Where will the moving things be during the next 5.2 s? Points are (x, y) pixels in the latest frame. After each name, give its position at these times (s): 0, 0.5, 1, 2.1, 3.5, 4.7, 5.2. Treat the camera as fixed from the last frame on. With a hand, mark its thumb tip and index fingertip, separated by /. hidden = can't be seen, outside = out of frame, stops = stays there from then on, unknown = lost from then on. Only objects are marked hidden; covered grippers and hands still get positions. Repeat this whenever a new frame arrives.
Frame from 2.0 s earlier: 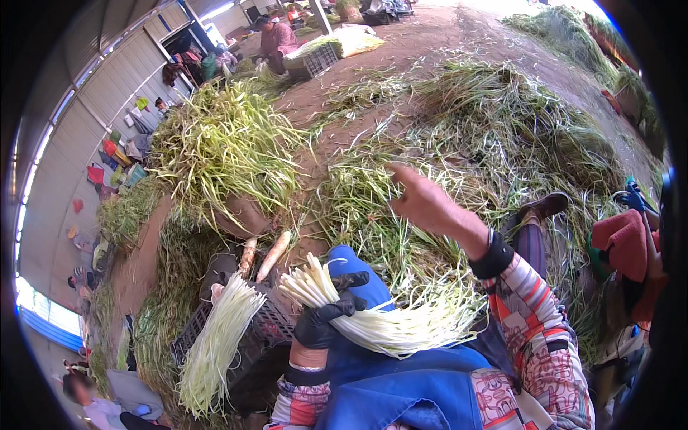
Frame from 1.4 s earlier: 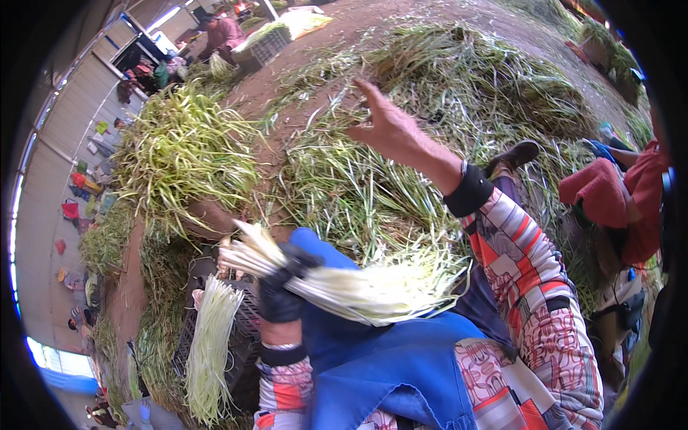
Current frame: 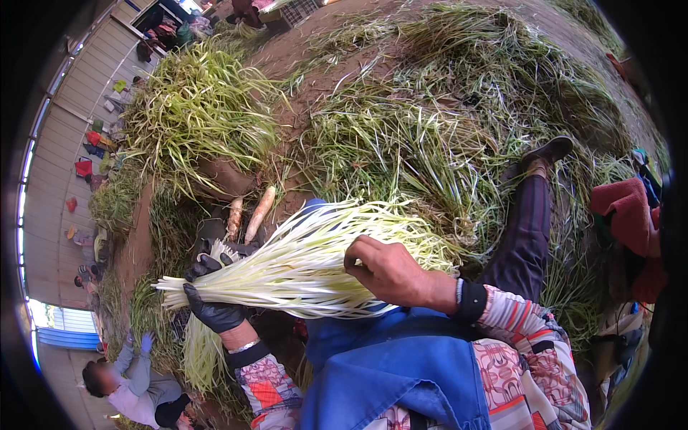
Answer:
bunch of pale yellow chives: (312, 269) (313, 272) (296, 277) (290, 281) (277, 305) (259, 312) (262, 318)
left hand: (188, 288)/(192, 274) (193, 284)/(199, 280) (197, 293)/(197, 284) (206, 282)/(211, 259) (167, 305)/(170, 306) (158, 317)/(172, 326) (163, 337)/(174, 333)
right hand: (353, 271)/(351, 264) (440, 273)/(442, 268) (347, 265)/(345, 258) (285, 198)/(284, 211) (310, 265)/(303, 256) (299, 313)/(295, 303) (292, 301)/(287, 290)

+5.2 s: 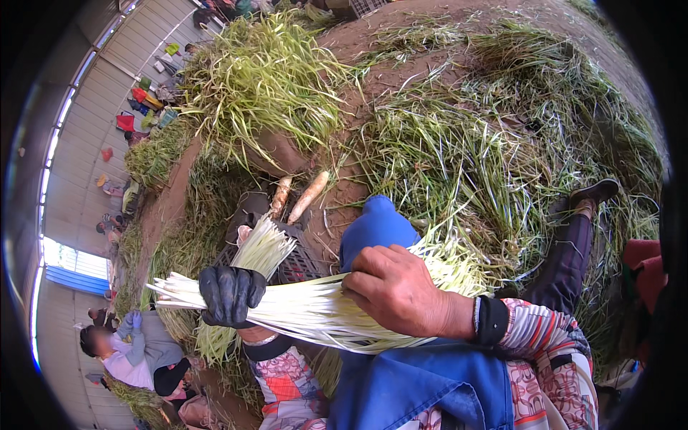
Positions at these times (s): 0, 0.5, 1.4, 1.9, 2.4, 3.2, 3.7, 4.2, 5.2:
bunch of pale yellow chives: (323, 310) (324, 313) (335, 314) (339, 314) (336, 312) (331, 319) (332, 319) (321, 309) (393, 305)
thin withered chive leaf: hidden hidden hidden hidden hidden hidden hidden (310, 285) (467, 185)
left hand: (204, 315)/(215, 311) (207, 322)/(218, 320) (224, 331)/(227, 331) (228, 344)/(228, 337) (229, 331)/(231, 339) (223, 343)/(234, 346) (236, 340)/(241, 339) (235, 264)/(271, 237) (294, 270)/(317, 248)
right hand: (357, 297)/(356, 284) (363, 299)/(361, 285) (382, 320)/(381, 307) (383, 297)/(382, 285) (380, 326)/(379, 315) (367, 307)/(355, 288) (364, 298)/(358, 284) (325, 278)/(322, 279) (535, 156)/(519, 161)

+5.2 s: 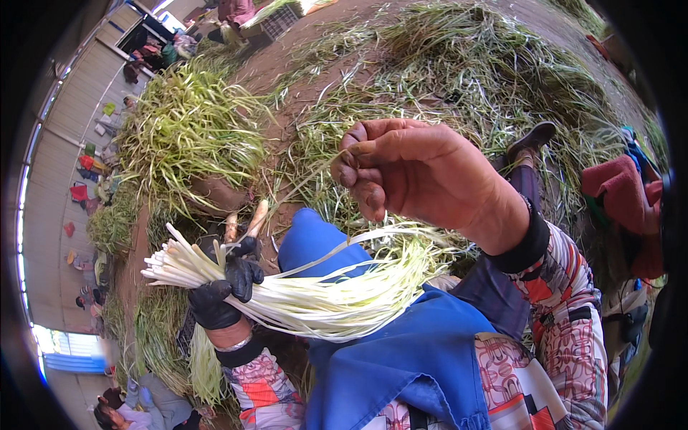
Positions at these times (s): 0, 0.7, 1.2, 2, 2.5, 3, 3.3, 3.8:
bunch of pale yellow chives: (312, 304) (296, 261) (302, 262) (305, 259) (317, 254) stops
thin withered chive leaf: (296, 188) (509, 157) hidden hidden hidden hidden hidden hidden
left hand: (218, 291)/(235, 271) (144, 280)/(143, 276) (252, 324)/(240, 320) (286, 338)/(276, 330) (293, 335)/(284, 324) (298, 331)/(289, 318) (300, 330)/(292, 317) (302, 331)/(296, 317)
right hand: (361, 136)/(345, 148) (598, 149)/(593, 142) (511, 202)/(508, 192) (379, 262)/(377, 257) (535, 202)/(531, 199) (476, 218)/(477, 209) (372, 269)/(374, 263) (356, 286)/(359, 281)

